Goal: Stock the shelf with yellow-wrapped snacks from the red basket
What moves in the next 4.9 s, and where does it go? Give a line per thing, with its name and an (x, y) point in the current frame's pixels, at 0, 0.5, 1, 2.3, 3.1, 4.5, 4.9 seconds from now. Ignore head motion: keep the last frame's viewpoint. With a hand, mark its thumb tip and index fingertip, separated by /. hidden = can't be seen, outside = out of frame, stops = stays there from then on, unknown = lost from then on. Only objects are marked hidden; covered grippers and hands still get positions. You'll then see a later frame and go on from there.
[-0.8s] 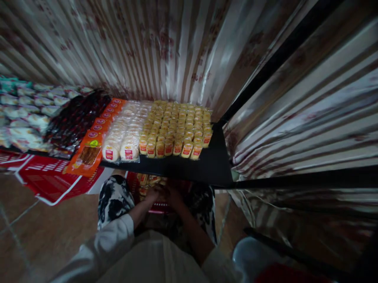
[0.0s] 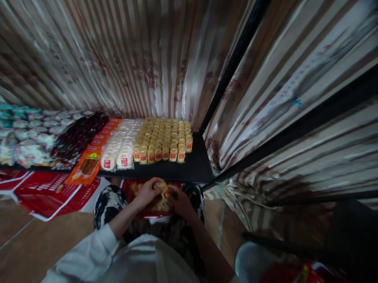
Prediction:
yellow-wrapped snack: (164, 191) (189, 164) (192, 150) stops
left hand: (164, 189)/(164, 183) (185, 169)/(186, 158) (196, 162)/(195, 156) (196, 161)/(194, 155) (153, 199)/(157, 200) (147, 195)/(150, 191) (150, 189)/(152, 190)
right hand: (167, 195)/(165, 187) (189, 170)/(189, 164) (193, 152)/(193, 150) (195, 153)/(194, 149) (155, 198)/(151, 200) (156, 199)/(153, 189) (154, 203)/(152, 191)

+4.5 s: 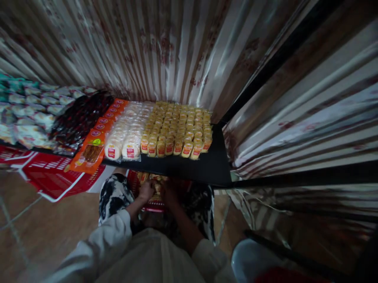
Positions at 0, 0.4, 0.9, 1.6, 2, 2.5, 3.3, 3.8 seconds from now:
yellow-wrapped snack: (157, 187) (159, 190) (194, 178) (209, 151) (208, 150) stops
left hand: (152, 187)/(156, 183) (157, 184)/(159, 186) (187, 181)/(188, 172) (207, 169)/(210, 161) (205, 167)/(207, 159) (210, 166)/(208, 155) (203, 163)/(205, 156) (204, 162)/(206, 156)
right hand: (162, 193)/(159, 181) (160, 199)/(159, 186) (193, 183)/(196, 172) (208, 155)/(212, 149) (206, 153)/(210, 146) (208, 153)/(209, 146) (219, 145)/(213, 138) (222, 141)/(216, 136)

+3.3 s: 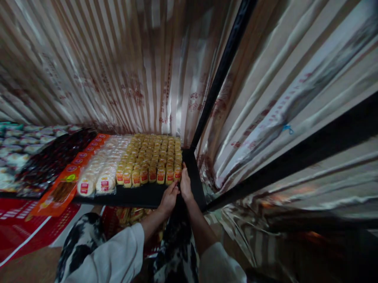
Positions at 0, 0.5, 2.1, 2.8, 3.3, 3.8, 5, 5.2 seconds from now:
yellow-wrapped snack: hidden hidden hidden (137, 224) (144, 221) (142, 212) (118, 181) (118, 181)

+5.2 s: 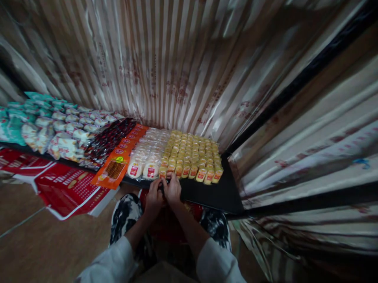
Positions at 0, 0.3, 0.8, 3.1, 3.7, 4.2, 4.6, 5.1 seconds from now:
yellow-wrapped snack: hidden hidden hidden hidden hidden (169, 213) (176, 199) (191, 182)
left hand: (158, 191)/(162, 181) (158, 191)/(162, 179) (160, 189)/(163, 178) (163, 207)/(163, 206) (163, 212)/(163, 205) (167, 214)/(168, 206) (174, 205)/(172, 193) (184, 204)/(191, 193)
right hand: (165, 178)/(166, 176) (166, 179)/(165, 175) (168, 185)/(166, 174) unknown

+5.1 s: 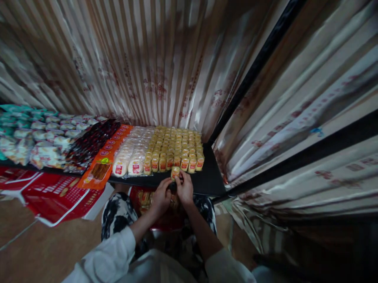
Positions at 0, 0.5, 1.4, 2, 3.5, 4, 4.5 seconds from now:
left hand: (168, 192)/(174, 182) (170, 187)/(177, 176) (172, 186)/(178, 175) (156, 216)/(161, 212) unknown
right hand: (177, 176)/(178, 171) (179, 174)/(180, 169) (181, 174)/(177, 172) (164, 208)/(160, 205) unknown

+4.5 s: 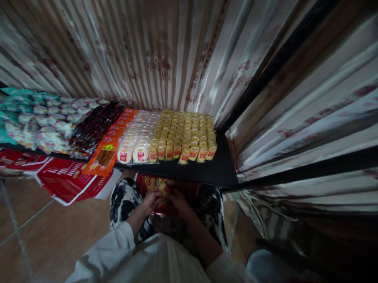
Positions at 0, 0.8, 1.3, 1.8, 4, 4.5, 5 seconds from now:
yellow-wrapped snack: (164, 191) (164, 187) (164, 167) (160, 159) stops
left hand: (163, 194)/(162, 189) (164, 196)/(162, 189) (155, 179)/(155, 174) (157, 171)/(159, 162) unknown

